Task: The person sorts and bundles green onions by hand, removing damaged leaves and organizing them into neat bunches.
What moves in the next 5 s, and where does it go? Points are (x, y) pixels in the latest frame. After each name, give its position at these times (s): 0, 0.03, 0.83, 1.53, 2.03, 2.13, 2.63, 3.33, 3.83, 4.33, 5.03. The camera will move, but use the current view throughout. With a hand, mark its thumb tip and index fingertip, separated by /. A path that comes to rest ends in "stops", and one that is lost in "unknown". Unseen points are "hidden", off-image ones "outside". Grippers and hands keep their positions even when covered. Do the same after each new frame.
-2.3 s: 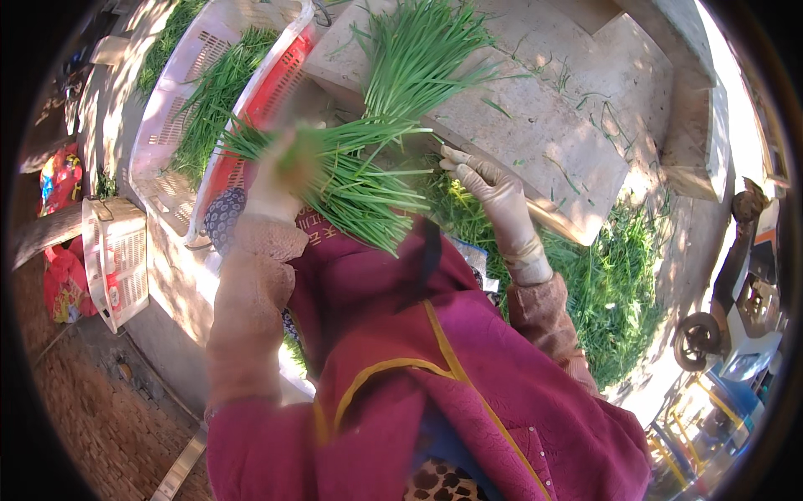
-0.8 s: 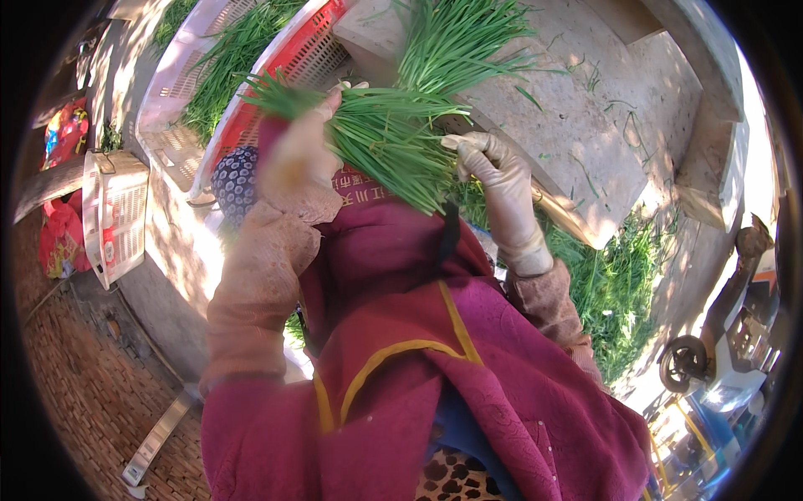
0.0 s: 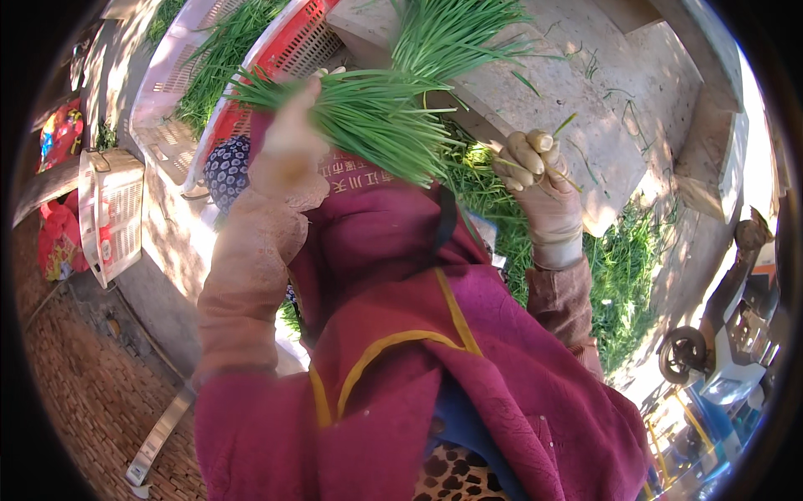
bunch of green onions: (351, 115) (352, 114) (355, 117) (351, 120) (338, 123) (338, 118) (342, 124) (303, 109) (305, 97) (304, 91) (315, 109)
left hand: (313, 80)/(332, 72) (314, 81)/(331, 72) (317, 75)/(340, 71) (315, 77)/(339, 74) (293, 85)/(317, 77) (287, 82)/(312, 73) (308, 78)/(327, 75) (249, 85)/(272, 80) (232, 89)/(254, 66) (227, 94)/(242, 71) (245, 99)/(260, 78)
right hand: (556, 144)/(535, 136) (571, 155)/(553, 149) (427, 106)/(418, 105) (426, 123)/(427, 107) (495, 138)/(463, 134) (514, 166)/(495, 157) (408, 135)/(411, 123) (505, 154)/(505, 145) (403, 132)/(422, 114) (402, 130)/(416, 108) (394, 106)/(386, 112)

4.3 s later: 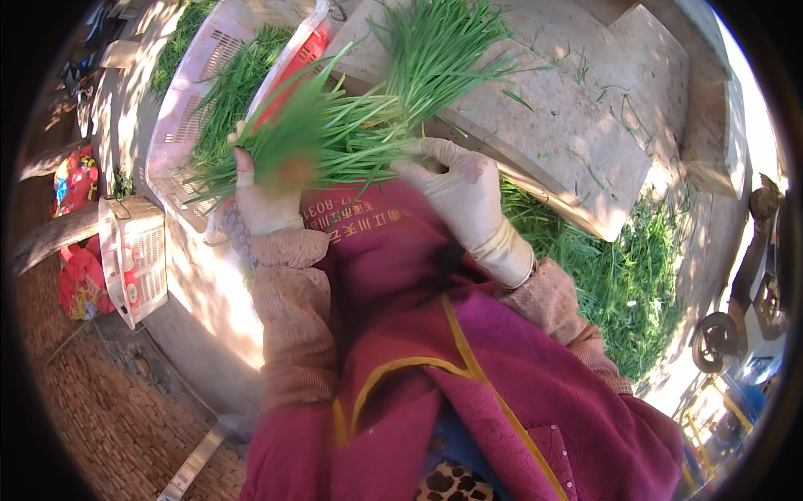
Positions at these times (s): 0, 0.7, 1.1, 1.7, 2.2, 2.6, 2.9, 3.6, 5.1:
bunch of green onions: (307, 140) (320, 156) (329, 185) (294, 175) (301, 158) (307, 143) (297, 144) (317, 161) (344, 181)
left hand: (236, 150)/(247, 127) (253, 153)/(265, 132) (263, 159)/(270, 139) (220, 165)/(240, 145) (230, 152)/(250, 134) (235, 148)/(255, 127) (233, 151)/(254, 126) (246, 148)/(271, 126) (283, 158)/(299, 139)
right hand: (401, 170)/(412, 146) (391, 147)/(386, 153) (395, 190)/(391, 181) (466, 172)/(463, 160) (431, 163)/(428, 161) (379, 208)/(367, 202) (353, 187)/(343, 211) (424, 158)/(417, 129) (411, 191)/(414, 171)

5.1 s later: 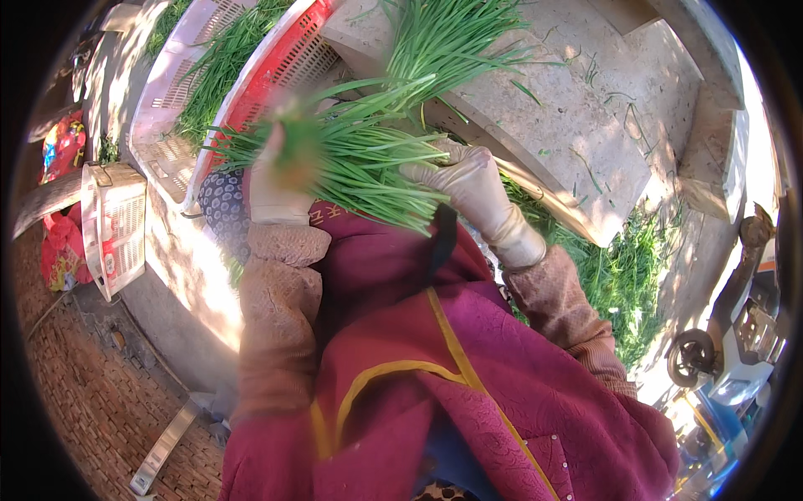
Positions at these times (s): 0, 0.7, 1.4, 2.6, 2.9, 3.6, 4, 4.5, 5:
bunch of green onions: (333, 157) (331, 152) (262, 139) (270, 141) (272, 145) (277, 157) (270, 142) (266, 127) (271, 120)
left hand: (269, 127)/(288, 108) (272, 115)/(288, 97) (199, 104)/(220, 84) (210, 112)/(222, 96) (216, 112)/(229, 95) (220, 123)/(232, 107) (186, 103)/(208, 102) (178, 71)/(199, 68) (220, 58)/(254, 62)
right hand: (405, 173)/(410, 153) (417, 172)/(422, 157) (512, 185)/(510, 167) (465, 173)/(476, 133) (399, 151)/(402, 127) (475, 147)/(464, 130) (373, 220)/(358, 192) (498, 149)/(488, 127) (346, 153)/(322, 125)

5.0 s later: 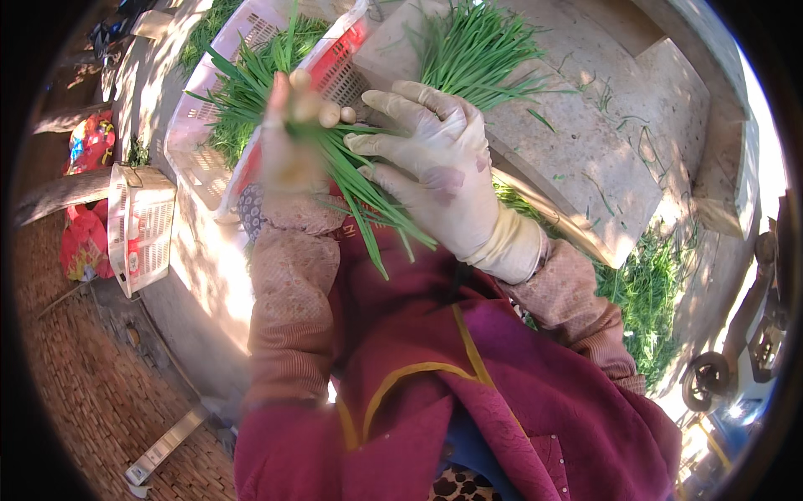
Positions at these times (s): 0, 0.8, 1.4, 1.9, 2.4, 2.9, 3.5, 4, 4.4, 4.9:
bunch of green onions: (314, 140) (306, 160) (315, 150) (346, 153) (311, 163) (308, 167) (308, 164) (306, 162) (325, 164) (315, 139)
left hand: (270, 81)/(300, 87) (227, 91)/(228, 85) (245, 65)/(255, 56) (288, 62)/(314, 49) (215, 108)/(221, 85) (210, 105)/(208, 91) (229, 119)/(227, 94) (235, 133)/(234, 103) (261, 116)/(262, 100) (248, 110)/(245, 105)
right hand: (380, 173)/(361, 148) (517, 243)/(516, 220) (489, 226)/(484, 216) (434, 173)/(435, 157) (497, 182)/(517, 138) (450, 211)/(452, 134) (449, 182)/(441, 181) (513, 184)/(491, 204) (417, 151)/(405, 138) (420, 211)/(405, 207)

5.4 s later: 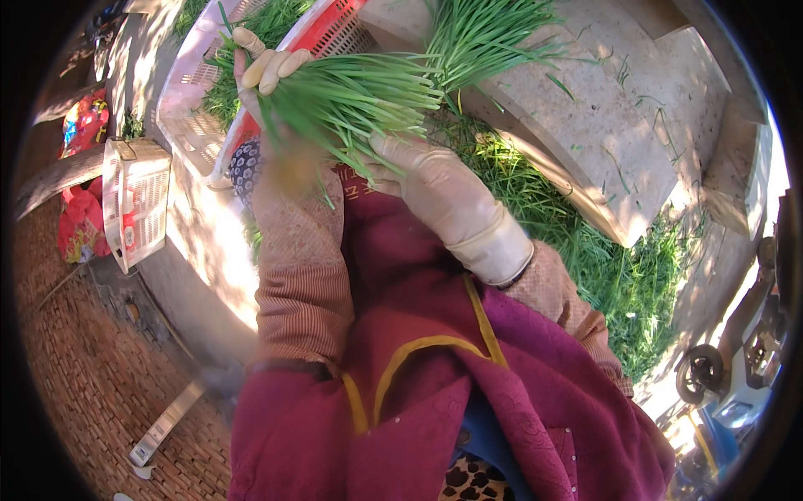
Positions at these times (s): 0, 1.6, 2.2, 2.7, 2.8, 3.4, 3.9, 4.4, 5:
bunch of green onions: (329, 98) (321, 92) (315, 68) (300, 80) (285, 87) (319, 106) (328, 135) (357, 111) (446, 102)
single green onion leaf: hidden hidden hidden (342, 191) (377, 222) (451, 248) stops
left hand: (240, 52)/(239, 36) (246, 55)/(246, 45) (222, 55)/(215, 48) (218, 77)/(213, 98) (209, 83)/(205, 104) (216, 83)/(210, 72) (230, 83)/(227, 58) (317, 5)/outside (464, 36)/(470, 40)
right hand: (385, 139)/(359, 139) (424, 161)/(416, 149) (331, 168)/(326, 184) (383, 216)/(370, 217) (441, 221)/(429, 208) (411, 162)/(405, 159) (450, 150)/(440, 146) (522, 146)/(510, 96) (467, 123)/(425, 125)

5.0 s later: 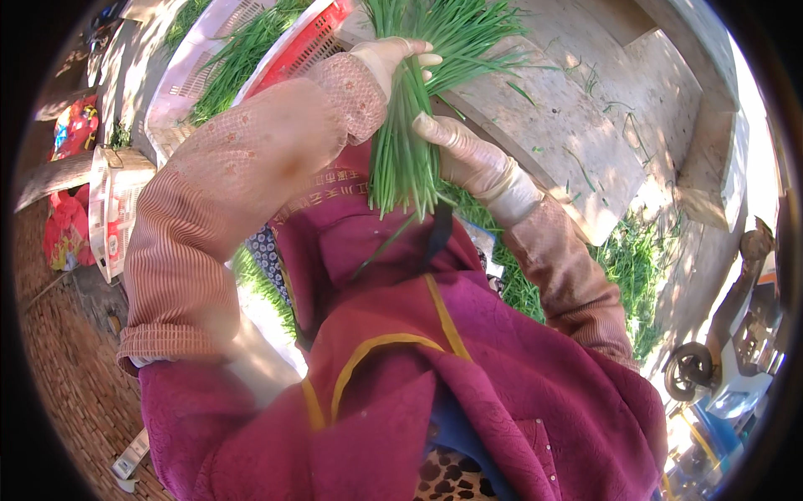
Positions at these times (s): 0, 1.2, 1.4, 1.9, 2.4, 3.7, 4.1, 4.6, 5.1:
bunch of green onions: (404, 106) (440, 74) (462, 101) (450, 104) (379, 160) (365, 173) stops
left hand: (423, 47)/(430, 51) (398, 107)/(410, 54) (397, 143)/(425, 85) (442, 200)/(430, 133) (354, 241)/(389, 199) (337, 275)/(376, 243) stops
right hand: (417, 119)/(384, 127) (411, 131)/(399, 103) (457, 101)/(443, 86) (420, 134)/(411, 132) (506, 181)/(496, 166) (495, 165)/(493, 146) (440, 152)/(429, 153) (452, 177)/(458, 144) (405, 166)/(415, 162)

